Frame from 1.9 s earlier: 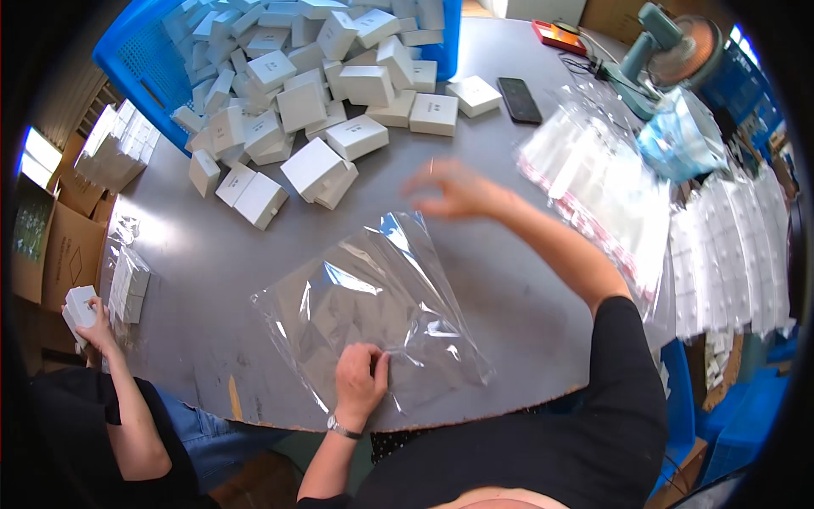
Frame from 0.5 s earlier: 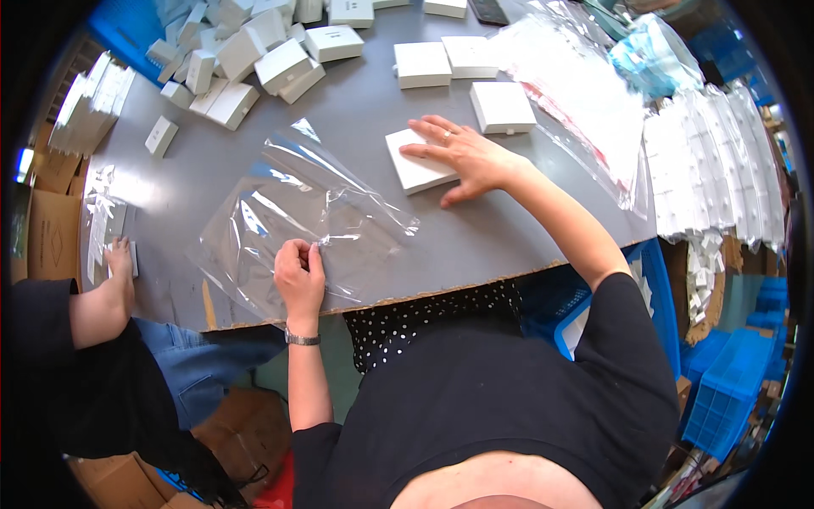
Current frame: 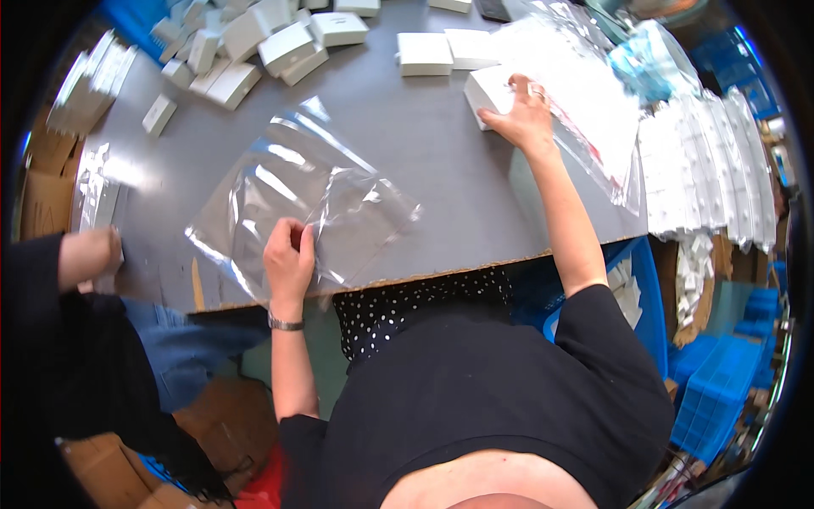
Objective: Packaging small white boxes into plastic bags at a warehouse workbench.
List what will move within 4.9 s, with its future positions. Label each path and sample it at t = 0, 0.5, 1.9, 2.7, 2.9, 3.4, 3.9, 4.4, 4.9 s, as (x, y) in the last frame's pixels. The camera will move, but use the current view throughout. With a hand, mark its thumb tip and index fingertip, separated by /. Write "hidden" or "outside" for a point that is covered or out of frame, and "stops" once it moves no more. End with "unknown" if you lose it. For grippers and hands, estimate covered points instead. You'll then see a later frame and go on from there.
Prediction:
clear plastic bag: (303, 204) (287, 214) (304, 209) (311, 216) (311, 212) (318, 208) (315, 217) (302, 231) (298, 234)
small white box: (493, 89) (409, 198) (295, 127) (312, 118) (287, 146) stops
small white box: (488, 113) (414, 259) hidden hidden hidden (310, 171) stops
small white box: (424, 52) (424, 52) (424, 52) (424, 52) (424, 52) (424, 52) (424, 52) (424, 52) (401, 182)
small white box: (471, 48) (471, 48) (471, 48) (471, 48) (471, 48) (464, 61) (466, 60) (404, 97) (389, 148)
left hand: (306, 226)/(299, 231) (326, 200)/(317, 204) (305, 292)/(283, 252) (336, 320)/(319, 286) (330, 312)/(309, 279) (327, 322)/(304, 287) (310, 336)/(283, 305) (287, 350)/(253, 323) (276, 358)/(244, 330)
right hand: (485, 115)/(513, 82) (447, 249)/(430, 173) (310, 182)/(296, 136) (322, 163)/(302, 142) (364, 219)/(338, 209) (464, 88)/(461, 60) (455, 80)/(474, 52) (430, 134)/(407, 82) (428, 179)/(380, 141)

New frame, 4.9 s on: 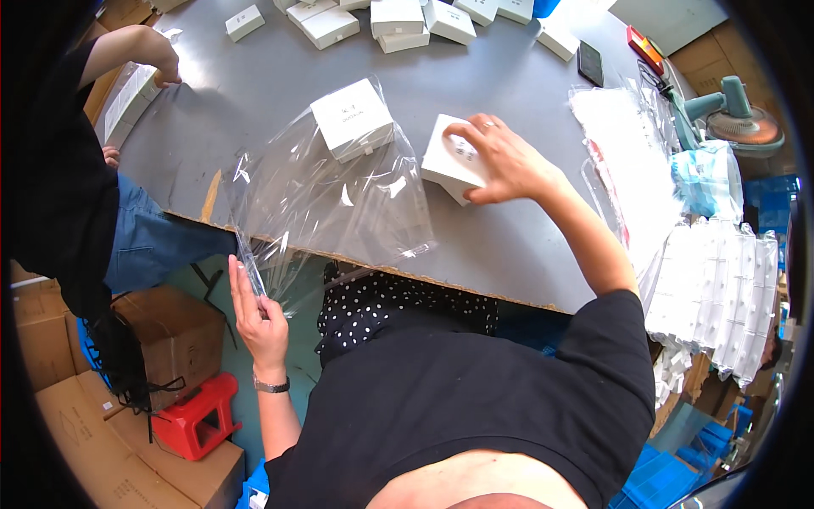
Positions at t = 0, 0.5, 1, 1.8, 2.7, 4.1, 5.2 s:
clear plastic bag: (331, 191) (331, 199) (319, 207) (363, 186) (363, 195) (347, 192) (335, 192)
small white box: (453, 186) (494, 225) (352, 307) hidden hidden hidden hidden
small white box: (455, 150) (500, 191) (350, 257) (272, 132) stops
small white box: hidden hidden hidden (395, 9) (473, 81) (503, 107) hidden
small white box: hidden hidden hidden hidden (414, 105) (512, 61) (300, 208)
left hand: (256, 301)/(239, 261) (268, 302)/(244, 258) (332, 304)/(300, 261) (351, 300)/(336, 257) (338, 300)/(323, 256) (320, 301)/(294, 255) (335, 291)/(309, 248)
right hand: (475, 194)/(448, 140) (522, 226)/(503, 183) (380, 286)/(360, 218) (370, 21)/outside (456, 96)/(475, 54) (494, 90)/(519, 60) (312, 246)/(303, 194)

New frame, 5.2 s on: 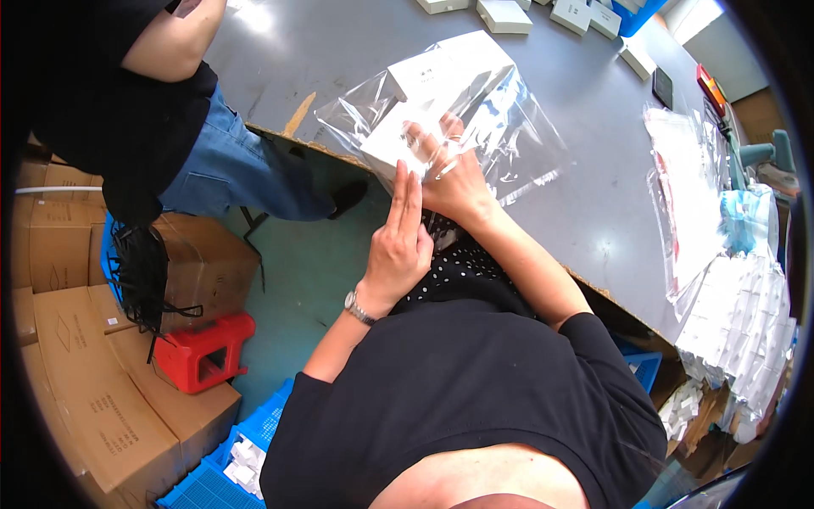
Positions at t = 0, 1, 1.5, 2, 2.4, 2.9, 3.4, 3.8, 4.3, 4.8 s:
clear plastic bag: (445, 125) (423, 109) (416, 112) (407, 108) (429, 104) (424, 124) (418, 134) (424, 129) (422, 123) (429, 114)
small white box: (399, 137) (382, 117) (371, 132) (366, 122) (343, 100) (337, 106) stops
small white box: hidden hidden (493, 8) (493, 8) (493, 8) (505, 7) (529, 25) (529, 25) (529, 25) (528, 46)
small white box: hidden hidden hidden hidden (455, 2) (455, 2) (433, 7) (477, 42) (540, 18) (539, 32)
left hand: (416, 222)/(411, 167) (400, 204)/(391, 149) (405, 205)/(394, 151) (401, 205)/(397, 155) (409, 215)/(414, 168) (389, 234)/(389, 190) (379, 235)/(378, 188) (380, 228)/(378, 181) (383, 229)/(381, 183) (396, 222)/(389, 168)
right hand: (403, 176)/(409, 123) (395, 170)/(400, 137) (407, 158)/(416, 118) (393, 159)/(402, 147) (366, 151)/(371, 145) (476, 28)/(488, 15) (432, 29)/(427, 2) (470, 68)/(454, 45) (519, 44)/(504, 24) (530, 50)/(540, 21)

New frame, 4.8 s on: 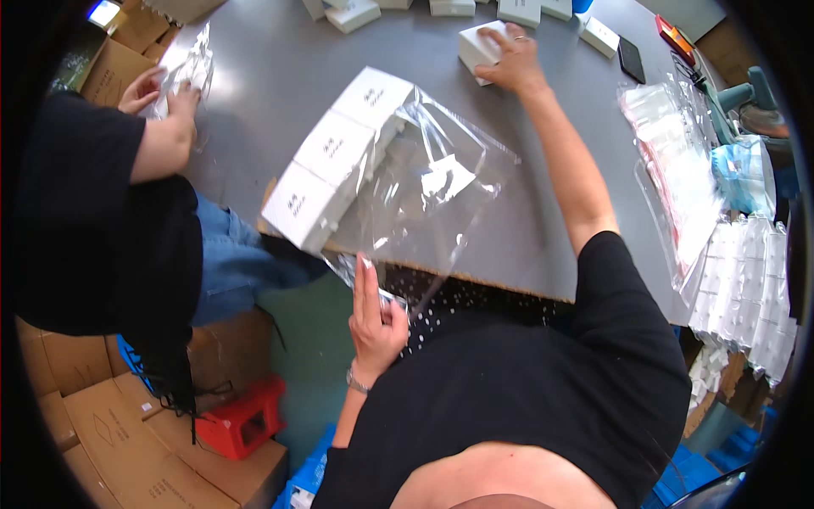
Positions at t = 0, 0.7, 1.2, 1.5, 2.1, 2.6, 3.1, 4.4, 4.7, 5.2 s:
clear plastic bag: (392, 185) (388, 192) (372, 190) (379, 202) (375, 217) (384, 193) (392, 191) (385, 190) (386, 211) (384, 207)
small white box: (486, 45) (413, 135) stops
small white box: (518, 2) (518, 2) (518, 2) outside (524, 73) (520, 65) (602, 116) (381, 191) stops
small white box: (599, 36) (599, 36) (599, 36) (599, 36) (590, 48) (596, 108) (586, 132) hidden hidden hidden
small white box: hidden hidden hidden hidden hidden hidden hidden outside (432, 49) (440, 63)
left hand: (389, 301)/(367, 258) (385, 302)/(370, 253) (373, 318)/(358, 277) (369, 293)/(358, 244) (366, 315)/(349, 266) (368, 310)/(358, 263) (381, 307)/(366, 260) (380, 316)/(366, 277) (380, 321)/(364, 285) (379, 317)/(366, 276)
right hand: (481, 67)/(484, 30) (419, 183)/(403, 133) (481, 181)/(454, 163) (482, 19)/outside (589, 52)/(600, 29) (516, 90)/(518, 47) (595, 148)/(603, 103) (430, 4)/outside (444, 73)/(420, 47) (451, 30)/(448, 6)

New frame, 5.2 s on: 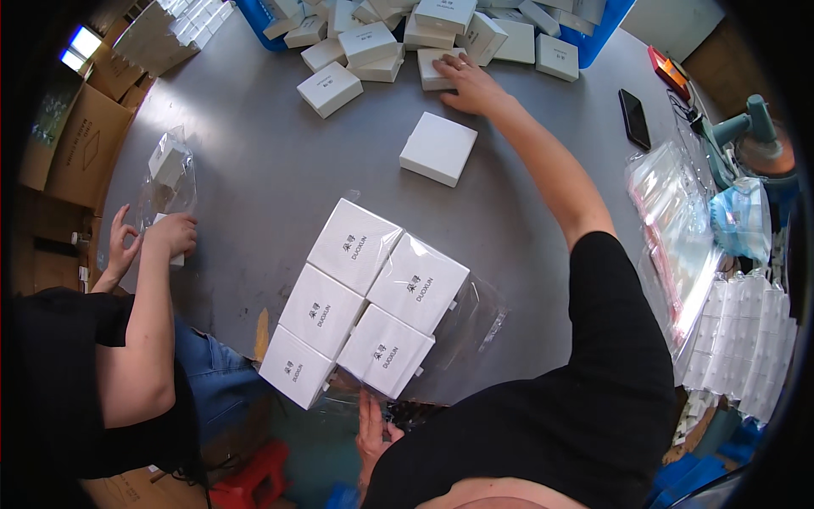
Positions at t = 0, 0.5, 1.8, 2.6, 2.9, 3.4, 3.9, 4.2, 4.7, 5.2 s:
clear plastic bag: (382, 318) (380, 309) (381, 322) (376, 379) (368, 387) (375, 378) (364, 336) (363, 320) (362, 301) (360, 312)
small white box: (438, 148) (438, 148) (462, 215) (449, 393) hidden hidden hidden hidden hidden hidden
small white box: (440, 67) (482, 136) (466, 210) (435, 433) (423, 430) (427, 427) (407, 379) (393, 385) (365, 357) (327, 346)
left hand: (387, 426)/(371, 394) (384, 423)/(370, 392) (388, 437)/(366, 413) (421, 438)/(396, 423) (411, 437)/(395, 427) (407, 437)/(399, 421) (381, 385)/(372, 391) (395, 387)/(385, 393) (387, 393)/(384, 399) (363, 409)/(361, 412)
right hand: (444, 99)/(440, 67) (506, 148)/(500, 123) (495, 235)/(453, 193) (464, 418)/(425, 394) (449, 422)/(417, 397) (446, 422)/(420, 394) (426, 382)/(412, 345) (423, 389)/(416, 349) (396, 378)/(391, 372) (415, 372)/(402, 369)

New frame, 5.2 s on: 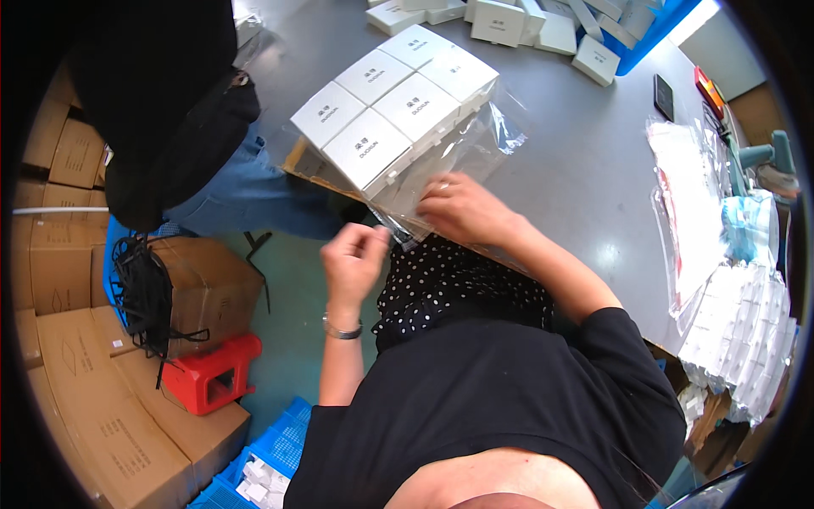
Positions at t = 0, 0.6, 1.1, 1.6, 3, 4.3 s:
clear plastic bag: (407, 127) (421, 136) (414, 142) (409, 149) (411, 158) (408, 164)
left hand: (376, 227)/(371, 234) (417, 141)/(423, 104) unknown
right hand: (435, 212)/(425, 203) (455, 200)/(460, 194) (441, 212)/(443, 205) (449, 229)/(456, 222) (408, 243)/(406, 236) (593, 400)/(596, 393)

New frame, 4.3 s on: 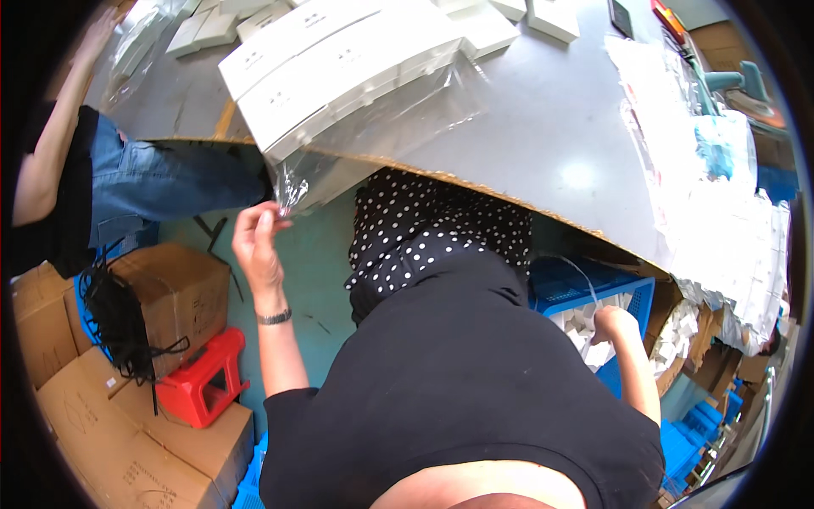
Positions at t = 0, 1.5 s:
clear plastic bag: (356, 102) (365, 145)
small white box: (254, 61) (284, 142)
small white box: (280, 104) (310, 207)
left hand: (272, 212)/(272, 205) (277, 236)/(281, 246)
right hand: (593, 330)/(595, 323) (503, 157)/(508, 166)

